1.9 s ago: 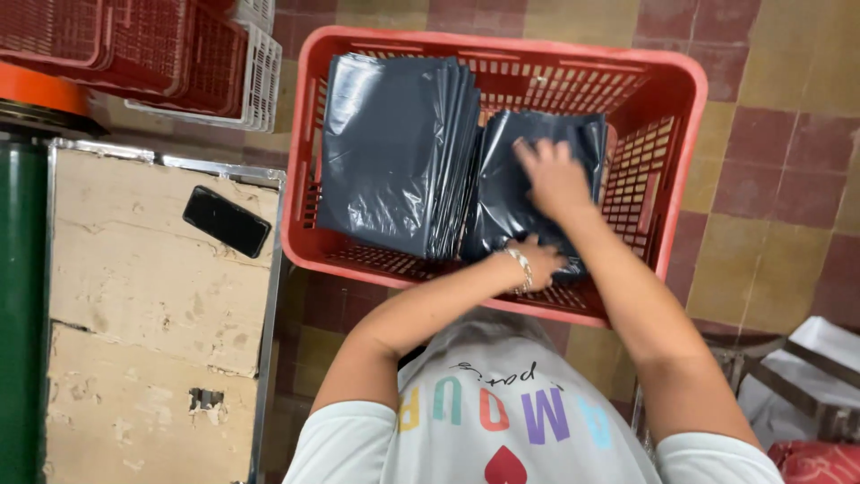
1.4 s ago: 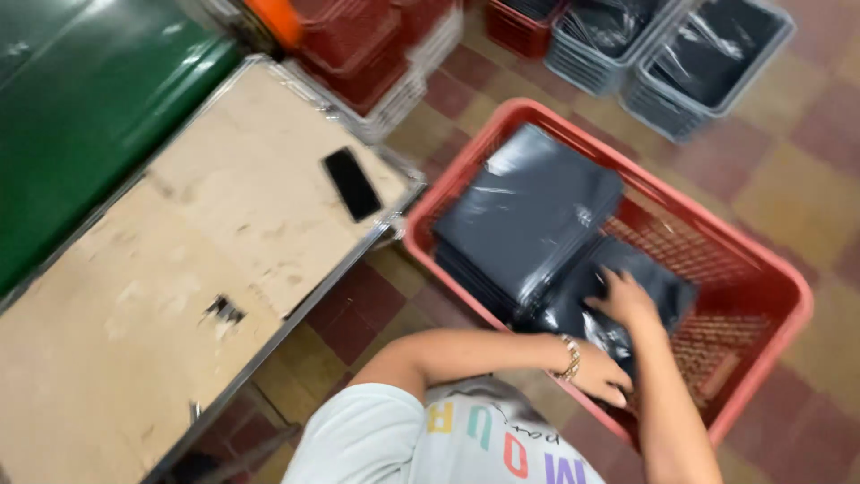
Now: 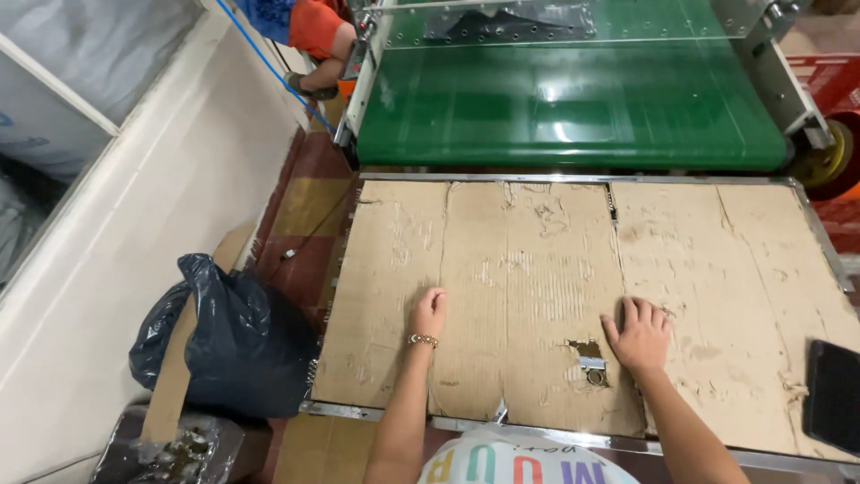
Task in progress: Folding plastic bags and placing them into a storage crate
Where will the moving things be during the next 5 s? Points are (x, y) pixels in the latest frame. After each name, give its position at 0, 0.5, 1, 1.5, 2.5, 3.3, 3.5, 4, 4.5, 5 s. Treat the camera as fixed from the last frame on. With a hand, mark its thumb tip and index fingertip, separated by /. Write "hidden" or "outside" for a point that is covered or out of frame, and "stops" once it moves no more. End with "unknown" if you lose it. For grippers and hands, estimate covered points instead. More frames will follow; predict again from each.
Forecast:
dark plastic bag: (508, 21) (508, 21) (508, 21) (508, 21) (508, 21) (508, 21) (508, 21) (536, 102) (546, 191) (524, 206)
left hand: (442, 295)/(444, 291) (442, 300)/(442, 300) (442, 298)/(442, 300) (443, 298)/(442, 301) (446, 298)/(445, 298) (498, 181)/(504, 192) (490, 172)/(499, 179) (472, 190)/(479, 203) (433, 278)/(441, 260) (418, 124)/(417, 99)
right hand: (602, 316)/(625, 298) (603, 319)/(623, 300) (602, 317)/(621, 298) (603, 317)/(622, 299) (604, 319)/(623, 302) (612, 320)/(628, 301) (612, 322)/(628, 302) (612, 322)/(629, 304) (633, 281)/(671, 249) (680, 282)/(666, 259)

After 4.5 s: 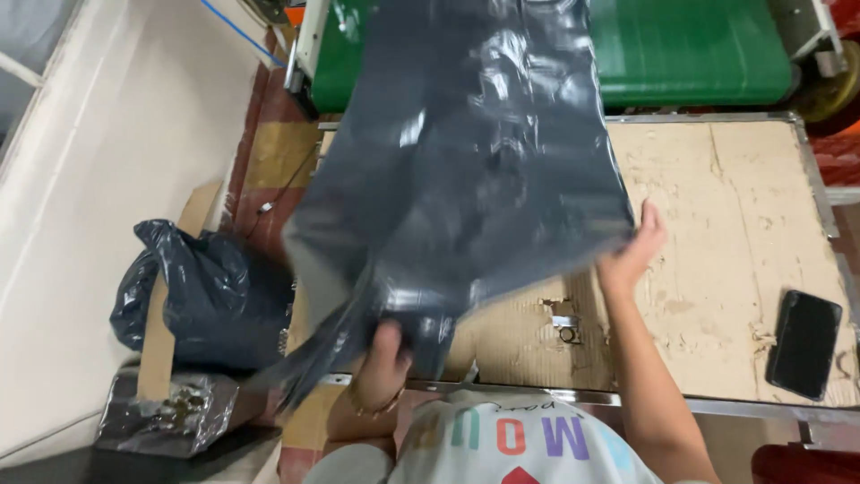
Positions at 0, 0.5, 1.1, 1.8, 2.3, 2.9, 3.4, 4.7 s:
dark plastic bag: (464, 175) (450, 186) (465, 177) (464, 221) (485, 194) (504, 184) (491, 168) (503, 167)
left hand: (384, 249)/(394, 227) (351, 71)/(350, 38) (349, 276)/(348, 282) (474, 343)/(464, 307) (442, 241)/(421, 212) (492, 226)/(492, 197) (448, 194)/(440, 166) (365, 179)/(363, 173)
right hand: (604, 235)/(644, 201) (650, 237)/(637, 213) (621, 258)/(636, 237) (522, 366)/(516, 326) (555, 258)/(582, 224) (574, 140)/(607, 124) (595, 145)/(604, 136) (605, 171)/(606, 165)

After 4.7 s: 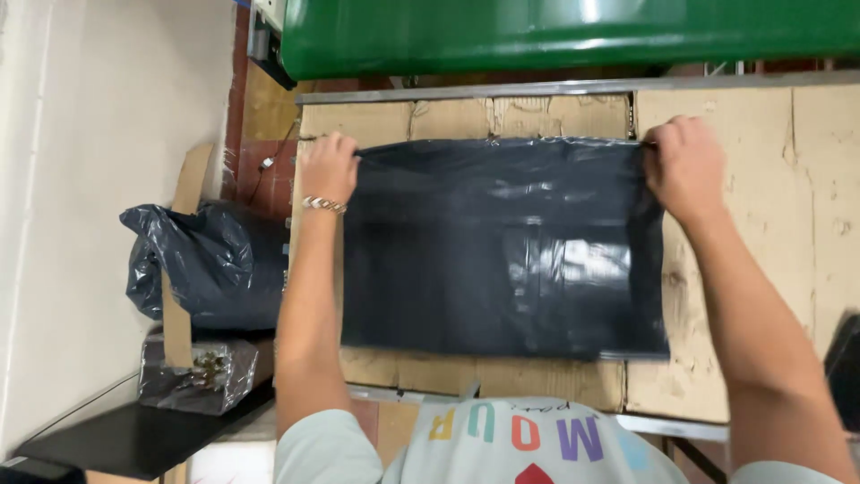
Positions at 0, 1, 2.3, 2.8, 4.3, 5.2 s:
dark plastic bag: (504, 249) (515, 293) (518, 336) (569, 299) outside outside
left hand: (356, 160)/(352, 154) (453, 315)/(433, 279) (489, 347)/(488, 337) (483, 274)/(477, 274) outside outside
right hand: (648, 150)/(651, 142) (524, 332)/(546, 281) (469, 390)/(463, 375) (554, 356)/(554, 346) outside outside

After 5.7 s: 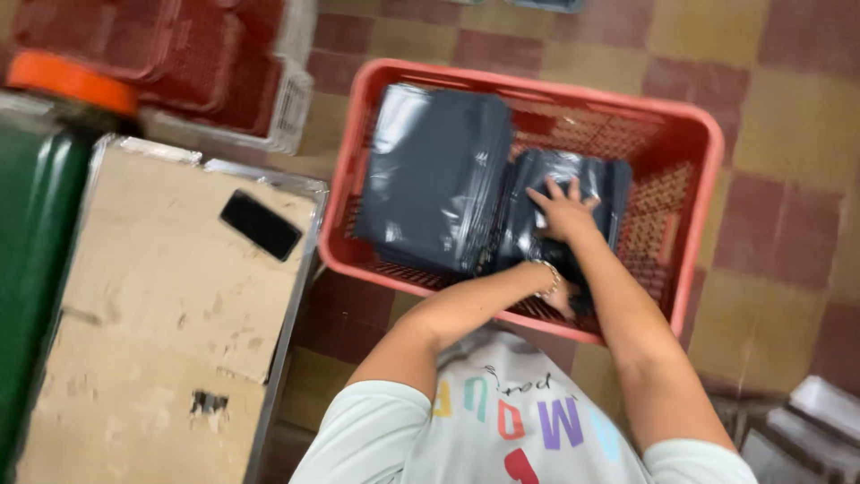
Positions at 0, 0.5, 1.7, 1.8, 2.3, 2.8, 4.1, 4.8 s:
dark plastic bag: (564, 222) (474, 284) hidden hidden hidden hidden hidden hidden
left hand: (580, 322)/(580, 295) (369, 353)/(372, 345) outside outside outside stops
right hand: (537, 236)/(529, 193) (362, 260)/(360, 256) (201, 343)/(197, 326) (203, 345)/(197, 334) (198, 350)/(191, 333) (193, 355)/(187, 340) stops

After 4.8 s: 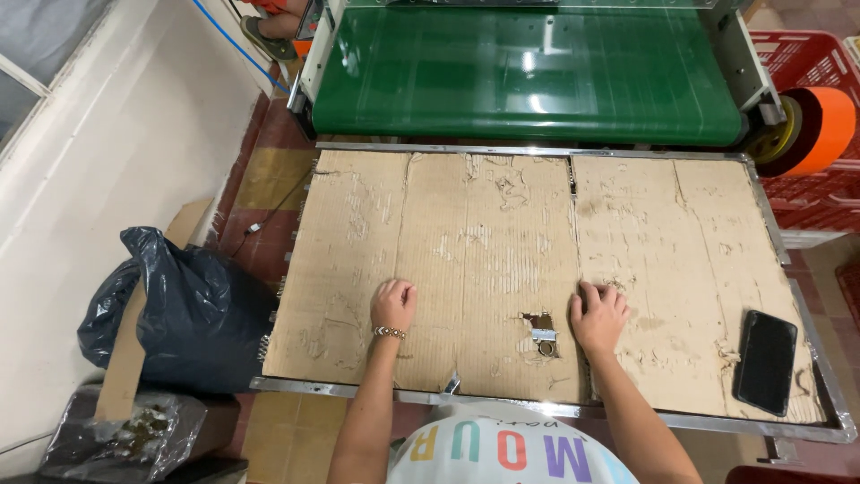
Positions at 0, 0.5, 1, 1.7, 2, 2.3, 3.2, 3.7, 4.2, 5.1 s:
dark plastic bag: outside outside outside outside (488, 36) (521, 46) (477, 189) (462, 187) (461, 208) (489, 183)
left hand: (413, 287)/(410, 291) (419, 278)/(417, 279) (451, 198)/(450, 206) (442, 147)/(456, 150) (433, 168)/(441, 182) (430, 219)/(421, 224) (397, 122)/(374, 97) (356, 292)/(343, 297) (337, 350)/(335, 349) (451, 309)/(440, 271)
right hand: (574, 295)/(583, 284) (575, 297)/(583, 286) (578, 301)/(585, 287) (578, 301)/(583, 287) (577, 300)/(583, 287) (562, 283)/(584, 258) (614, 207)/(622, 207) (598, 281)/(612, 262) (614, 349)/(634, 322) (516, 313)/(525, 277)

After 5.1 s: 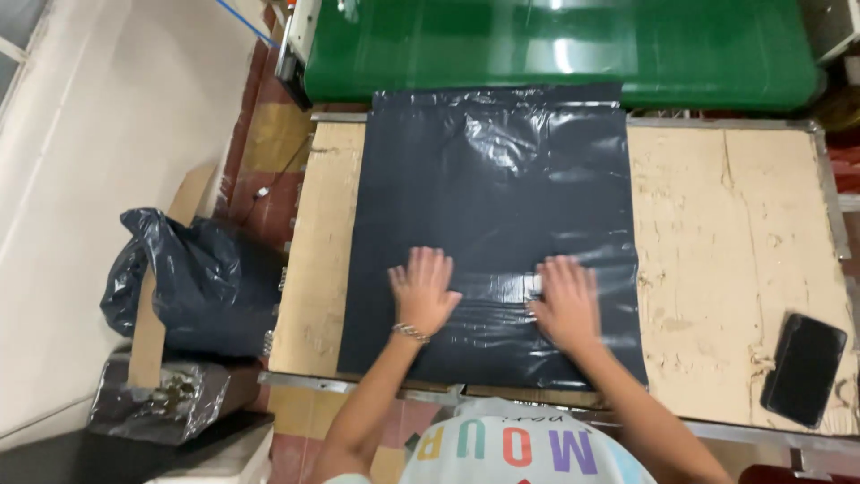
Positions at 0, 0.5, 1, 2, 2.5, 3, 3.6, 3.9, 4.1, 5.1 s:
dark plastic bag: (493, 239) (493, 232) (496, 228) (500, 268) (507, 263) (502, 272) (499, 265) (494, 279) (494, 285) (499, 284)
left hand: (459, 296)/(447, 257) (488, 213)/(489, 183) (487, 210)/(489, 179) (349, 200)/(358, 175) (403, 172)/(395, 147) (397, 193)/(393, 169) (335, 229)/(343, 223) (359, 314)/(361, 320) (357, 337)/(368, 335) (472, 276)/(460, 235)
right hand: (529, 302)/(539, 265) (492, 222)/(492, 188) (596, 110)/(619, 118) (624, 199)/(611, 200) (606, 171)/(591, 159) (590, 190)/(594, 169) (647, 230)/(651, 245) (623, 326)/(616, 325) (622, 334)/(610, 327) (510, 266)/(533, 229)

